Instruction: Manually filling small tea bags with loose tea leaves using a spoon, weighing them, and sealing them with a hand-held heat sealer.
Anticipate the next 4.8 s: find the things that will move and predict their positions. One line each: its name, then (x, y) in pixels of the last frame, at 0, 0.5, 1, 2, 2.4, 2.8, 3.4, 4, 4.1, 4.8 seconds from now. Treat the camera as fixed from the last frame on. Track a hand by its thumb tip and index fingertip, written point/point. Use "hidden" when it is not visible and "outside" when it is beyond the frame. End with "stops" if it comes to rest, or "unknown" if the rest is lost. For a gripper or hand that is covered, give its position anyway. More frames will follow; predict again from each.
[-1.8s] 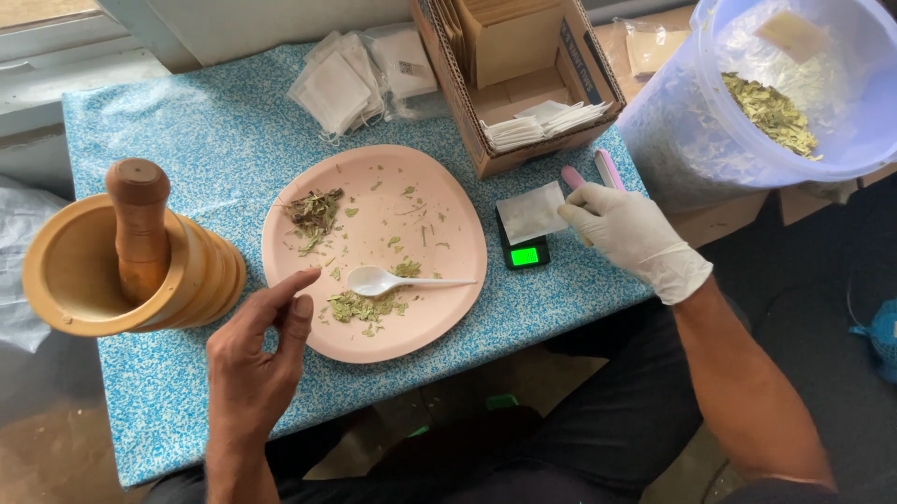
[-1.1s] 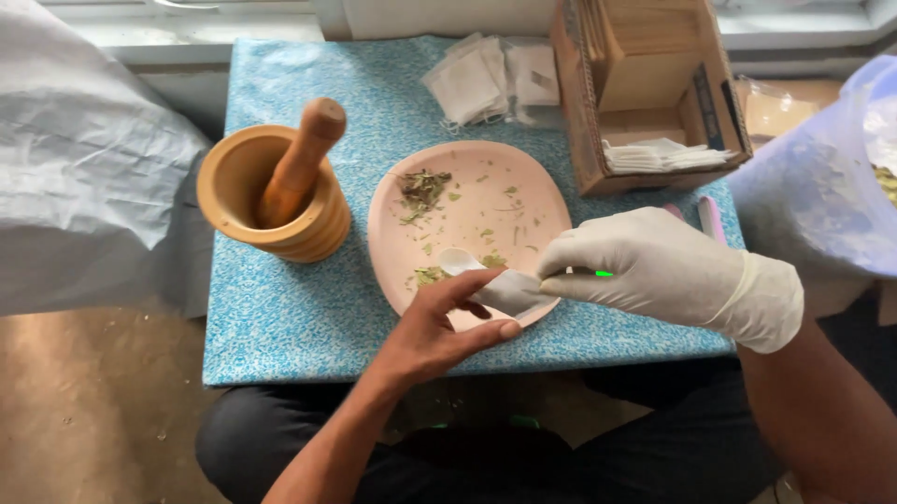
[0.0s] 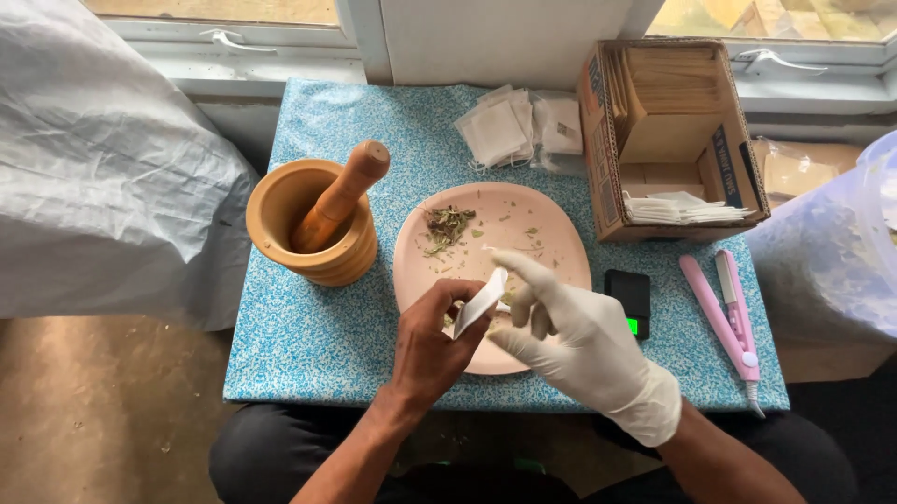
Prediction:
white filled tea bag: (479, 302) (505, 291) (466, 287) (447, 265) (451, 275) (461, 281) (450, 277) (473, 301) (485, 307) (499, 325)
pink hand-held heat sealer: (723, 314) (723, 314) (723, 314) (723, 314) (723, 314) (723, 314) (732, 305) (733, 333) (693, 341) (543, 318)
white plastic spoon: (505, 308) (505, 308) (505, 308) (508, 311) (510, 310) (514, 313) (522, 318) (522, 318) (522, 318) hidden
left hand: (491, 311)/(480, 298) (507, 352)/(468, 235) (471, 295)/(471, 287) (444, 281)/(448, 255) (441, 286)/(454, 274) (446, 289)/(462, 280) (442, 293)/(455, 274) (464, 311)/(454, 246) (478, 322)/(460, 241) (499, 337)/(488, 253)
right hand: (493, 332)/(501, 261) (535, 279)/(524, 219) (553, 273)/(548, 203) (527, 324)/(526, 311) (533, 321)/(532, 311) (534, 322)/(531, 313) (702, 325)/(753, 298) (741, 370)/(737, 306) (696, 370)/(647, 315) (558, 342)/(533, 302)

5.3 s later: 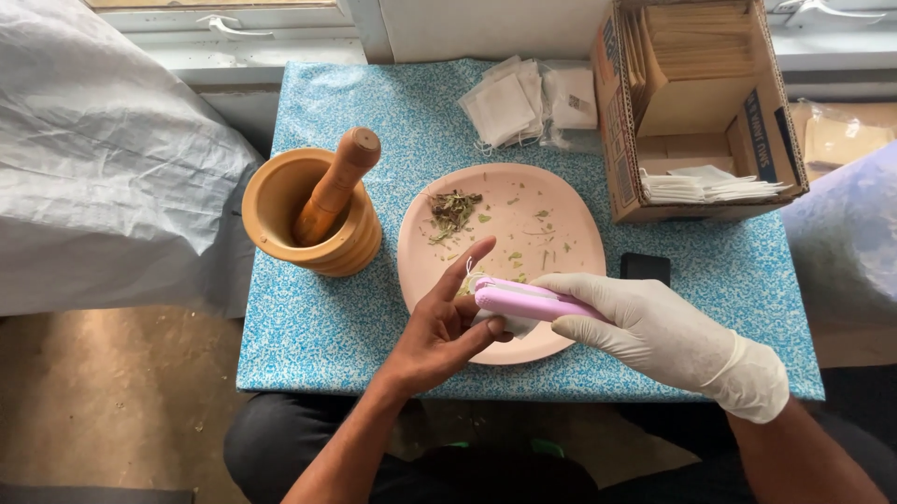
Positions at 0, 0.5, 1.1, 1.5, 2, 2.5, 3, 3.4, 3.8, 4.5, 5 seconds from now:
left hand: (501, 326)/(487, 241) (506, 324)/(500, 249) (496, 313)/(508, 308) (497, 315)/(508, 305) (498, 310)/(507, 291) (494, 308)/(494, 290) (483, 302)/(496, 279) (491, 306)/(494, 292) (494, 307)/(500, 288) (489, 301)/(487, 288) (505, 305)/(499, 283)
right hand: (556, 325)/(533, 289) (558, 321)/(537, 281) (558, 327)/(544, 278) (556, 327)/(541, 277) (557, 322)/(541, 273) (554, 315)/(539, 272) (559, 304)/(539, 271) (555, 306)/(533, 278) (552, 307)/(531, 280) (553, 307)/(534, 274) (542, 309)/(534, 268)

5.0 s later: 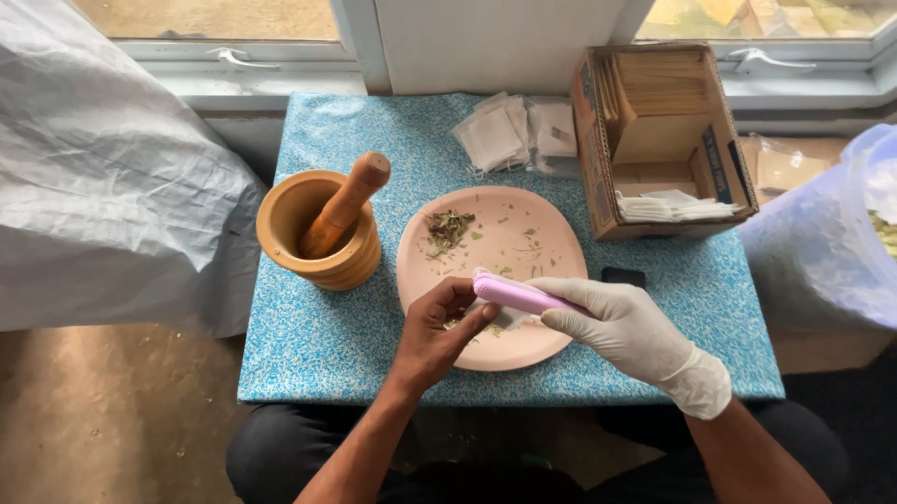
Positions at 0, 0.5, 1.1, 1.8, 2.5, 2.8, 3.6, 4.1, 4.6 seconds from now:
white filled tea bag: (502, 311) (499, 314) (489, 313) (487, 306) (447, 282) (439, 272) (517, 318) (539, 295) (692, 171)
pink hand-held heat sealer: (531, 298) (530, 302) (530, 306) (573, 309) (739, 287) (711, 296) (725, 294) stops
left hand: (501, 310)/(495, 291) (494, 309)/(493, 296) (489, 314)/(488, 299) (484, 320)/(484, 308) (441, 288)/(436, 280) (433, 284)/(432, 272) (509, 333)/(510, 321) (497, 320)/(498, 285) (451, 294)/(458, 278)
right hand: (535, 313)/(526, 277) (536, 315)/(528, 276) (534, 324)/(529, 285) (567, 341)/(561, 288) (722, 311)/(740, 271) (702, 318)/(727, 286) (586, 368)/(585, 286) (553, 284)/(532, 278) (704, 156)/(700, 159)

